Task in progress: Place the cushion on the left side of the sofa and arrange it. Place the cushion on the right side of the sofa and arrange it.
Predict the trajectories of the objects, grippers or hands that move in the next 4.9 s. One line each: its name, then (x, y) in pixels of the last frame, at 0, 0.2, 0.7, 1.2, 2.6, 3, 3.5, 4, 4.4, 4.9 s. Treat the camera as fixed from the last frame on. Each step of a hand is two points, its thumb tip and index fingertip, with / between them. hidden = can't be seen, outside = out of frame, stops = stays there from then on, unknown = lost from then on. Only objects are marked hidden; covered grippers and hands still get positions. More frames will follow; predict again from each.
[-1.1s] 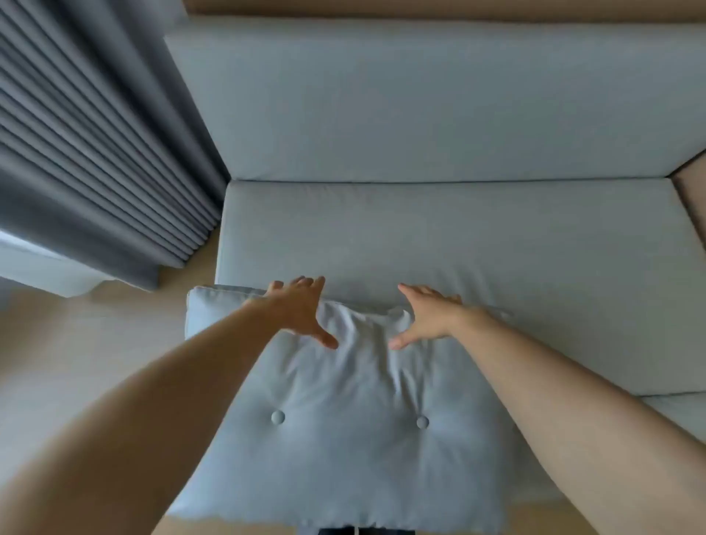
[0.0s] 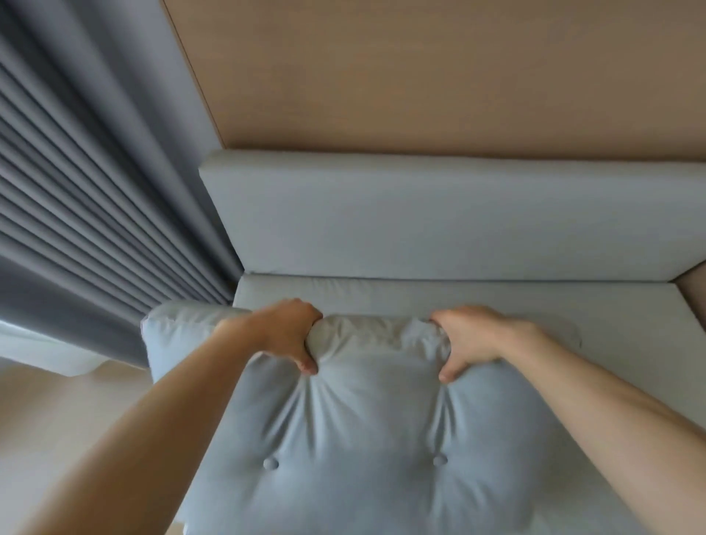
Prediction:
grey buttoned cushion: (359, 430) (359, 321) (354, 261) (345, 253) hidden hidden (285, 258) stops
grey buttoned cushion: hidden hidden hidden hidden outside outside outside outside outside (621, 262)
left hand: (313, 376)/(315, 341) (318, 286)/(314, 253) (322, 244)/(318, 182) (323, 244)/(317, 190) outside outside outside outside outside (651, 239)/(628, 194)
right hand: (440, 386)/(435, 335) (437, 294)/(438, 245) (410, 247)/(416, 198) (449, 305)/(466, 254) outside outside outside outside outside outside

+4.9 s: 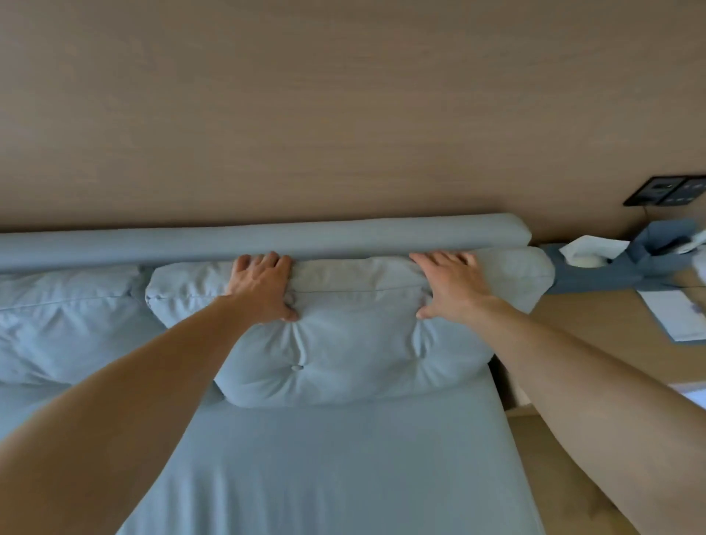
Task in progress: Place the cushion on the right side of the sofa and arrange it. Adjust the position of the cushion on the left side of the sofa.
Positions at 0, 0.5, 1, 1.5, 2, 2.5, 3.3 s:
grey buttoned cushion: (66, 325) (66, 325) (66, 325) (66, 325) (66, 325) (66, 325) (165, 335)
left hand: (301, 320)/(288, 267) (346, 327)/(342, 247) (383, 322)/(376, 254) (380, 317)/(341, 254) outside outside outside
right hand: (414, 320)/(413, 257) (441, 274)/(462, 234) (504, 259)/(514, 268) (448, 294)/(464, 254) (30, 375)/(39, 295) outside outside

